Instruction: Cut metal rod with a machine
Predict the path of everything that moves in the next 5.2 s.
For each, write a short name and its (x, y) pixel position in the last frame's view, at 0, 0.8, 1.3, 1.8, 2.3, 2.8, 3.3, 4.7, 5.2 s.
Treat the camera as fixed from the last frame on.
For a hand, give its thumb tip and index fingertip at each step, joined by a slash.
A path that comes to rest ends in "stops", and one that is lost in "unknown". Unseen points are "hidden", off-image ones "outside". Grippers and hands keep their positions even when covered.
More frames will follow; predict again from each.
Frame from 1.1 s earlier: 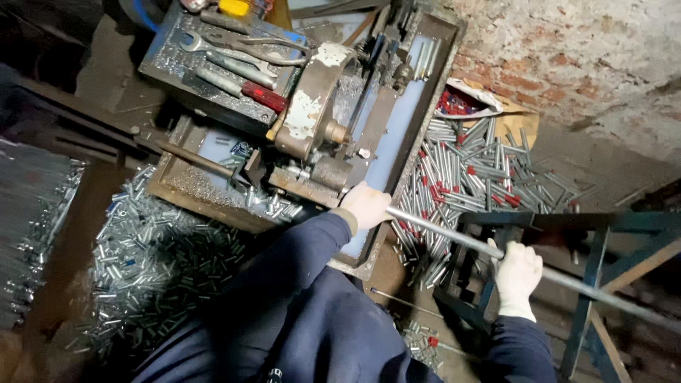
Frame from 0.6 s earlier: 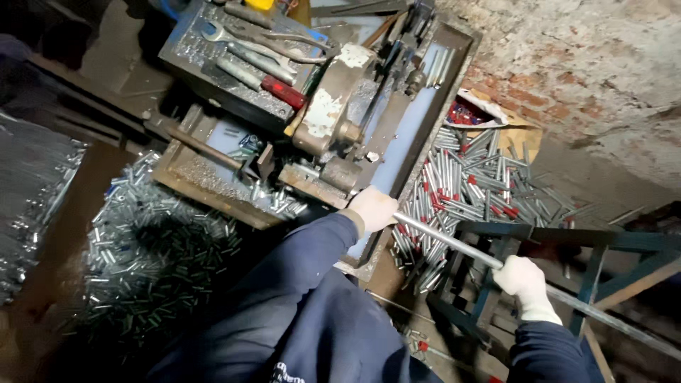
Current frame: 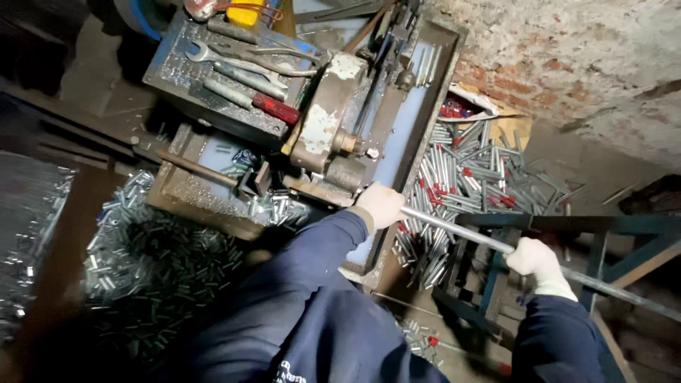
long metal rod: (492, 244) (490, 253) (495, 254) (496, 253) (503, 251) (499, 257) (495, 254) (495, 248) (497, 246)
left hand: (409, 216)/(394, 211) (395, 222)/(387, 216) (397, 220)/(388, 217) (403, 219)/(395, 216) (404, 217)/(393, 212) (399, 226)/(390, 215) (403, 226)/(393, 218) (406, 221)/(396, 217) (408, 218)/(395, 214)
right hand: (508, 258)/(518, 257) (507, 264)/(515, 266) (511, 265)/(521, 267) (516, 266)/(520, 264) (504, 259)/(520, 250) (492, 258)/(507, 263) (499, 262)/(512, 262) (509, 261)/(513, 259) (509, 256)/(516, 255)

